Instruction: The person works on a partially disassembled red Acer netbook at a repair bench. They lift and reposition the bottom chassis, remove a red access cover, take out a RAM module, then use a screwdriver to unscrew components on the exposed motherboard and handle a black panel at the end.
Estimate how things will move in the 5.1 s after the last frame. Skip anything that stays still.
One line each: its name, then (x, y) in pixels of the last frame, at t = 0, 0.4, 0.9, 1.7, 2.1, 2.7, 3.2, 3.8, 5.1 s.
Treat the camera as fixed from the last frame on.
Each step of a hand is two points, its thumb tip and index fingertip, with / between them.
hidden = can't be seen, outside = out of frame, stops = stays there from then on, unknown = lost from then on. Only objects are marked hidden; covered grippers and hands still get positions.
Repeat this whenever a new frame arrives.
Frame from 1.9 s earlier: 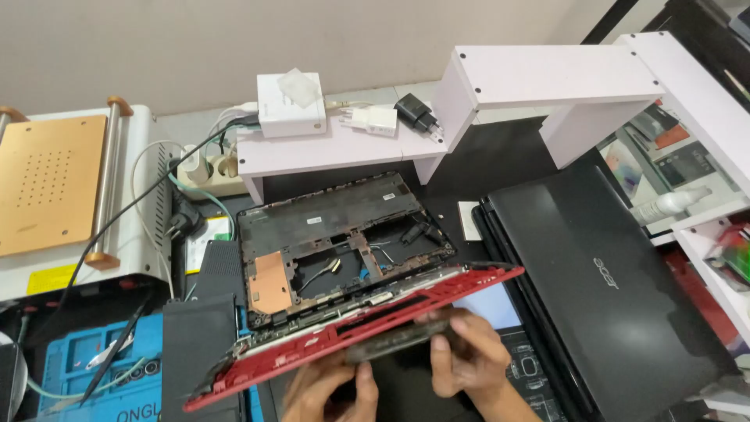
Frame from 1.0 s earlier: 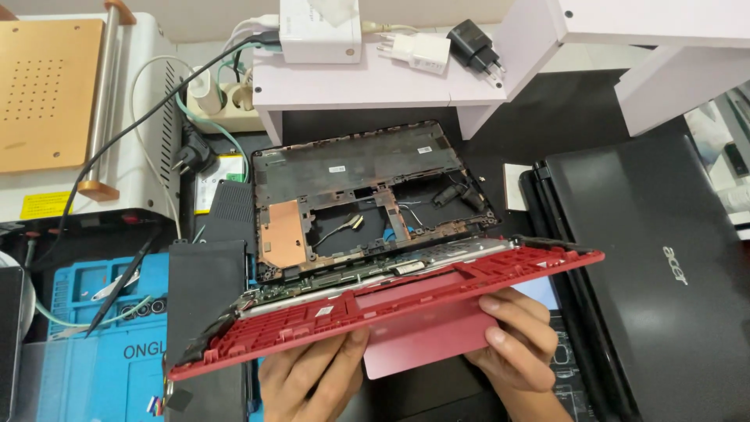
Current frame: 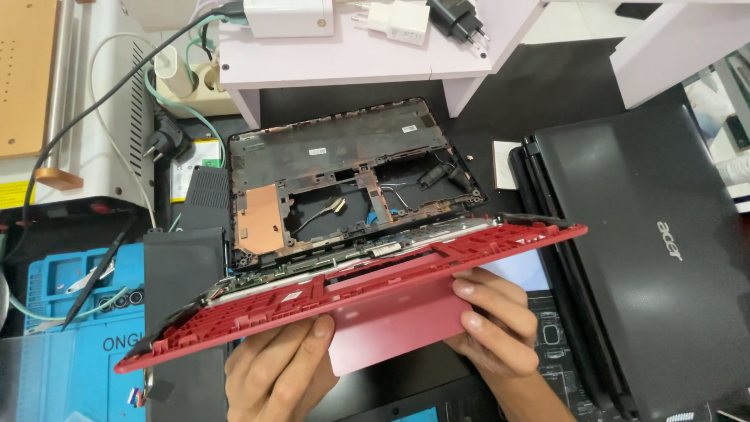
red Acer netbook: (354, 285) (354, 285) (354, 285) (350, 290) (355, 293) (356, 310) stops
red touchpad module: (395, 327) (396, 328) (394, 314) (393, 278) (396, 285) (372, 372) (375, 368) (411, 306) (406, 298)
left hand: (323, 319)/(324, 320) (318, 318)/(325, 324) (346, 328)/(306, 301) (295, 304)/(308, 308) (305, 307)/(306, 315) (349, 379)/(319, 341) (370, 398)/(379, 395) (335, 340)/(356, 332) (298, 356)/(334, 329)
right hand: (414, 308)/(476, 314) (415, 306)/(478, 312) (438, 290)/(477, 302) (460, 249)/(485, 250) (455, 257)/(489, 261) outside/(402, 413) (438, 379)/(464, 365) (479, 278)/(501, 272) (468, 272)/(502, 276)

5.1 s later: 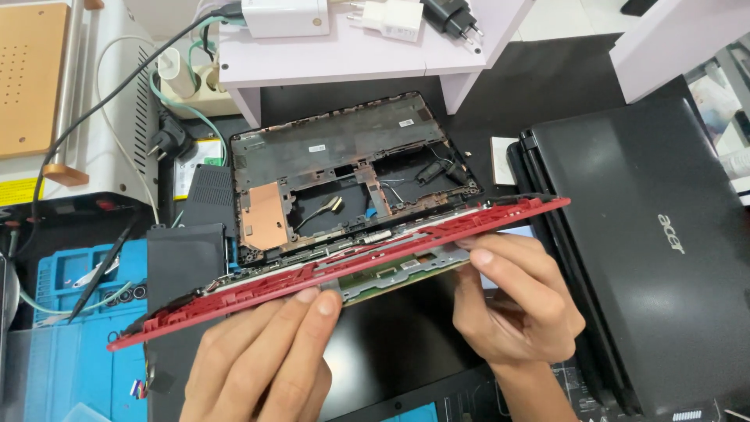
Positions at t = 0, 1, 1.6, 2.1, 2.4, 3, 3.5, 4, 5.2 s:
red Acer netbook: (342, 264) (342, 264) (342, 264) (342, 264) (342, 264) (342, 264) (342, 264) (342, 264) (330, 279)
red touchpad module: (398, 270) (393, 264) (382, 267) (383, 267) (382, 260) (388, 280) (422, 298) (377, 309) (367, 261)
left hand: (296, 326)/(328, 294) (286, 326)/(319, 281) (289, 294)/(302, 300) (291, 302)/(306, 299) (303, 291)/(310, 292) (313, 308)/(327, 316) (361, 353)/(305, 356) (322, 314)/(293, 301) (311, 295)/(289, 280)
right hand: (460, 249)/(490, 247) (460, 241)/(482, 240) (449, 236)/(469, 231) (453, 234)/(466, 236) (449, 233)/(463, 227) (464, 248)/(478, 256) (418, 320)/(417, 297) (426, 278)/(433, 255) (406, 253)/(434, 211)

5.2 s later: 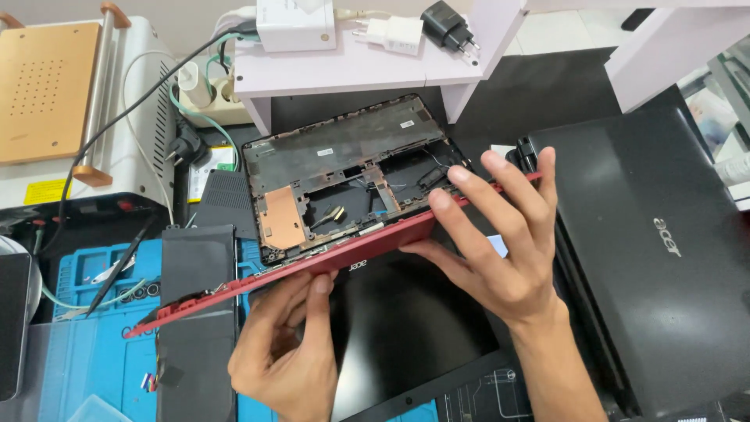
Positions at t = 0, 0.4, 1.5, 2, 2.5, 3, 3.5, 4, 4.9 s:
red Acer netbook: (340, 251) (338, 248) (336, 241) (339, 247) (338, 239) (339, 245) (333, 236) (339, 241) (332, 258)
red touchpad module: (373, 249) (373, 238) (367, 247) (376, 237) (375, 229) (376, 233) (356, 228) (370, 235) (379, 261)
left hand: (321, 281)/(301, 266) (329, 292)/(301, 273) (325, 279)/(309, 274) (318, 268)/(298, 264) (322, 258)/(301, 251) (329, 265)/(295, 267) (318, 260)/(281, 224) (306, 274)/(278, 262) (323, 317)/(309, 273)
right hand: (409, 242)/(434, 200) (408, 232)/(433, 195) (403, 248)/(430, 187) (400, 229)/(434, 191) (402, 223)/(445, 193) (416, 226)/(436, 191) (410, 214)/(418, 153) (401, 225)/(438, 221) (407, 236)/(420, 211)

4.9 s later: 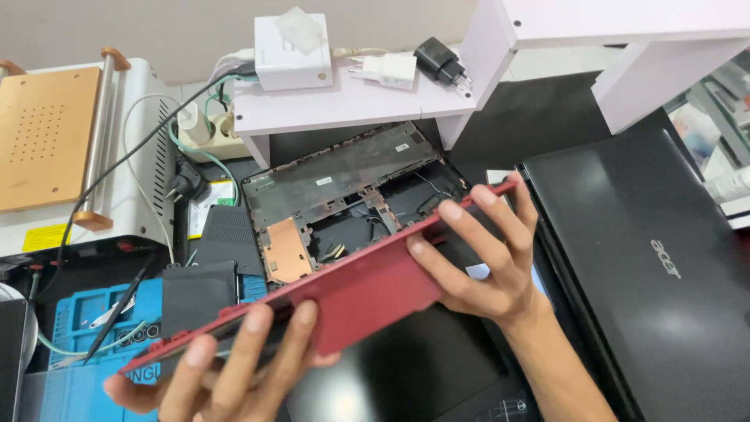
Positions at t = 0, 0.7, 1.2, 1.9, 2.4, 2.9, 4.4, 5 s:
red Acer netbook: (328, 293) (331, 301) (332, 305) (364, 279) (375, 266) (362, 277) stops
red touchpad module: (373, 295) (381, 329) (372, 362) (275, 351) (286, 280) (331, 231) (381, 244) (380, 242)
left hand: (321, 350)/(306, 310) (309, 346)/(303, 346) (319, 366)/(295, 348) (253, 372)/(233, 363) (269, 291)/(255, 288) (312, 239)/(300, 224) (349, 243)/(353, 223) (338, 251)/(355, 223)
right hand: (399, 270)/(410, 247) (429, 308)/(439, 302) (428, 350)/(437, 338) (465, 223)/(460, 223) (474, 222)/(462, 220) (448, 205)/(473, 176) (418, 231)/(413, 215) (420, 229)/(413, 213)

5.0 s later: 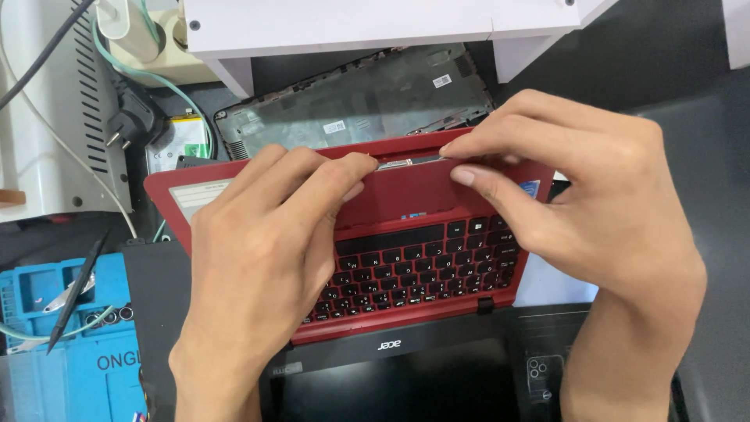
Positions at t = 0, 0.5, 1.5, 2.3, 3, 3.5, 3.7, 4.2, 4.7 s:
red Acer netbook: (369, 249) (369, 249) (369, 249) (365, 251) (352, 250) stops
red touchpad module: (401, 191) (400, 191) (393, 191) (387, 186) (376, 197) (390, 155) (344, 221) (352, 246) (367, 265)
left hand: (334, 201)/(362, 161) (333, 201)/(362, 162) (340, 193)/(358, 156) (323, 183)/(318, 161) (312, 196)/(316, 161) (333, 222)/(320, 196) (262, 224)/(269, 205) (267, 266)/(274, 241) (301, 265)/(294, 241)
right hand: (466, 169)/(458, 143) (469, 172)/(462, 141) (461, 168)/(454, 142) (464, 148)/(467, 122) (426, 189)/(422, 157) (410, 214)/(395, 122) (426, 194)/(413, 138) (432, 193)/(426, 170) (435, 239)/(430, 201)

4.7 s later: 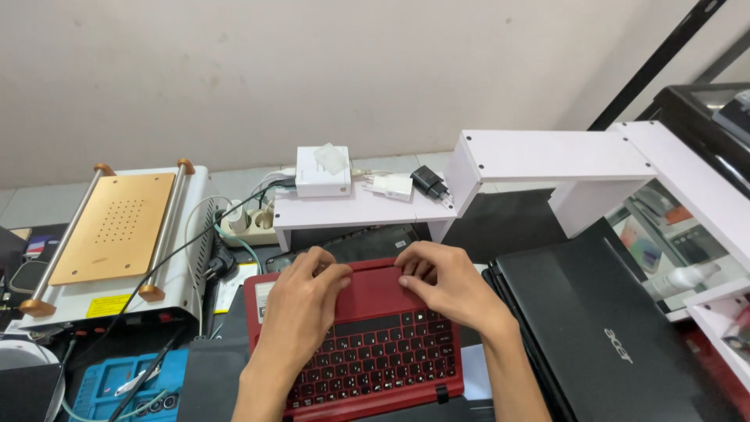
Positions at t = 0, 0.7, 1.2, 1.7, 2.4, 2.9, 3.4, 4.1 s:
left hand: (345, 282)/(344, 271) (336, 301)/(330, 272) (337, 304)/(329, 279) (349, 337)/(328, 280) (348, 326)/(324, 275) (353, 321)/(328, 256) (349, 323)/(327, 265) (346, 306)/(330, 266)
right hand: (401, 282)/(399, 268) (401, 316)/(395, 262) (399, 293)/(407, 276) (404, 277)/(415, 273) (402, 272)/(415, 269) (397, 274)/(410, 274) (391, 315)/(394, 253) (395, 301)/(406, 262)

